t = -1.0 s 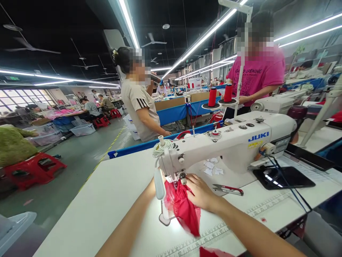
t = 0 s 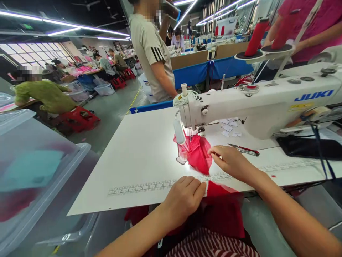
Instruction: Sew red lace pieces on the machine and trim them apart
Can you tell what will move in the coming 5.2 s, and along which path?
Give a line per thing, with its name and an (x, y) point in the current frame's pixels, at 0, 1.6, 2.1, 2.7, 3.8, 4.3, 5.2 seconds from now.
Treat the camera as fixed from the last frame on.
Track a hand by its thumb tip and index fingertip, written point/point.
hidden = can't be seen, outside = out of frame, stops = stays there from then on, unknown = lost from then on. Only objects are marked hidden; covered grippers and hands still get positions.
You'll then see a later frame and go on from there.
red lace piece: (198, 153) (197, 153) (195, 143) (194, 145) (195, 150) (196, 145) (200, 138)
left hand: (201, 185)/(204, 184) (192, 162)/(195, 167) (191, 143)/(182, 155) (194, 151)/(183, 160) (186, 156)/(190, 161) (188, 147)/(191, 147) (195, 149)/(193, 146)

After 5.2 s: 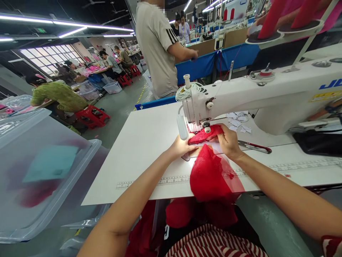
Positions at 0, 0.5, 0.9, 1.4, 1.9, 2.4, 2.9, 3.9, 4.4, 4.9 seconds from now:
red lace piece: (205, 135) (204, 136) (204, 137) (205, 135) (206, 143) (205, 147) stops
left hand: (200, 147)/(198, 144) (198, 144)/(194, 147) (196, 140)/(193, 146) (198, 137)/(191, 145) (195, 147)/(192, 153) (195, 148)/(194, 151) (189, 149)/(197, 146) stops
right hand: (214, 128)/(210, 130) (213, 129)/(210, 130) (213, 128)/(210, 131) (215, 128)/(210, 130) (208, 145)/(205, 138) (205, 144)/(207, 151) (205, 145)/(202, 149) (207, 145)/(203, 147) (205, 146)/(202, 146) (205, 146)/(208, 148)

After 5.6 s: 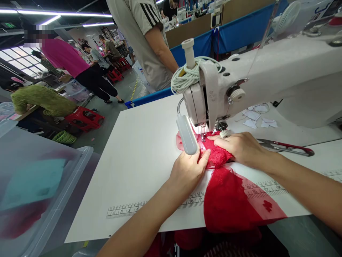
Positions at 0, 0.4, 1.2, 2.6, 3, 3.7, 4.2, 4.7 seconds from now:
red lace piece: (215, 151) (214, 151) (217, 154) (216, 152) (216, 151) (210, 143) (213, 150) (212, 153)
left hand: (196, 158)/(207, 150) (196, 157)/(205, 149) (207, 162)/(209, 152) (221, 176)/(207, 149) (221, 176)/(207, 149) (203, 146)/(207, 151) (203, 152)/(203, 159) (200, 157)/(206, 161)
right hand: (214, 154)/(216, 147) (220, 148)/(220, 149) (218, 156)/(225, 156) (218, 149)/(220, 151) (218, 147)/(219, 151) (215, 150)/(221, 155) (213, 153)/(212, 147) (224, 151)/(214, 152)

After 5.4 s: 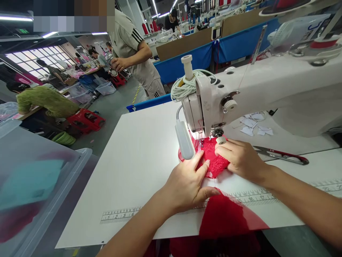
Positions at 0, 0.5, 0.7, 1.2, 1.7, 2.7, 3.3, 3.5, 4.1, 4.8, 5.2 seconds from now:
red lace piece: (212, 157) (212, 156) (212, 156) (211, 155) (209, 154) (208, 151) (208, 146) (208, 147) (204, 144) stops
red lace piece: (228, 216) (228, 216) (228, 216) (228, 216) (228, 216) (228, 216) (228, 216) (228, 216) (224, 200) stops
left hand: (222, 195)/(208, 165) (224, 199)/(208, 162) (225, 198)/(208, 161) (221, 189)/(205, 156) (223, 193)/(207, 157) (215, 176)/(203, 152) (198, 164)/(202, 169) (199, 160)/(205, 163) (203, 155)/(205, 159) (204, 155)/(207, 159) (204, 157)/(204, 160)
right hand: (233, 157)/(224, 162) (232, 155)/(224, 160) (233, 154)/(225, 159) (230, 151)/(219, 154) (228, 150)/(219, 154) (224, 150)/(213, 147) (213, 159)/(209, 160) (213, 158)/(213, 162) (209, 155)/(207, 154) (213, 153)/(210, 154) (212, 153)/(211, 157)

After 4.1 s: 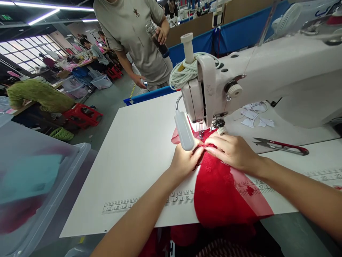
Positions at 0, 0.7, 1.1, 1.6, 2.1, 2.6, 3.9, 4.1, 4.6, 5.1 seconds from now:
left hand: (203, 147)/(205, 151) (204, 147)/(207, 151) (204, 149)/(204, 152) (201, 151)/(205, 156) (224, 178)/(208, 154) (224, 177)/(208, 150) (219, 171)/(204, 146) (218, 168)/(203, 143) (224, 174)/(206, 145) (223, 174)/(204, 145)
right hand: (209, 146)/(207, 146) (213, 145)/(210, 146) (212, 145)/(211, 149) (220, 146)/(215, 151) (219, 146)/(219, 153) (221, 146)/(219, 154) (219, 142)/(214, 148) (219, 141)/(210, 145) (216, 145)/(208, 148) (217, 147)/(208, 151)

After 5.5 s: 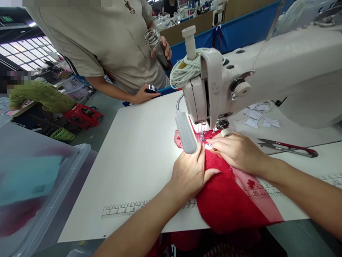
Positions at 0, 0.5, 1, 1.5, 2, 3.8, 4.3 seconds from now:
left hand: (223, 171)/(205, 145) (222, 171)/(206, 147) (217, 166)/(204, 145) (209, 157)/(203, 144) (207, 155)/(204, 143) (204, 154)/(203, 143) (204, 153)/(203, 144)
right hand: (217, 146)/(211, 150) (218, 146)/(211, 149) (217, 144)/(209, 146) (238, 138)/(226, 142) (249, 110)/(237, 111) unknown

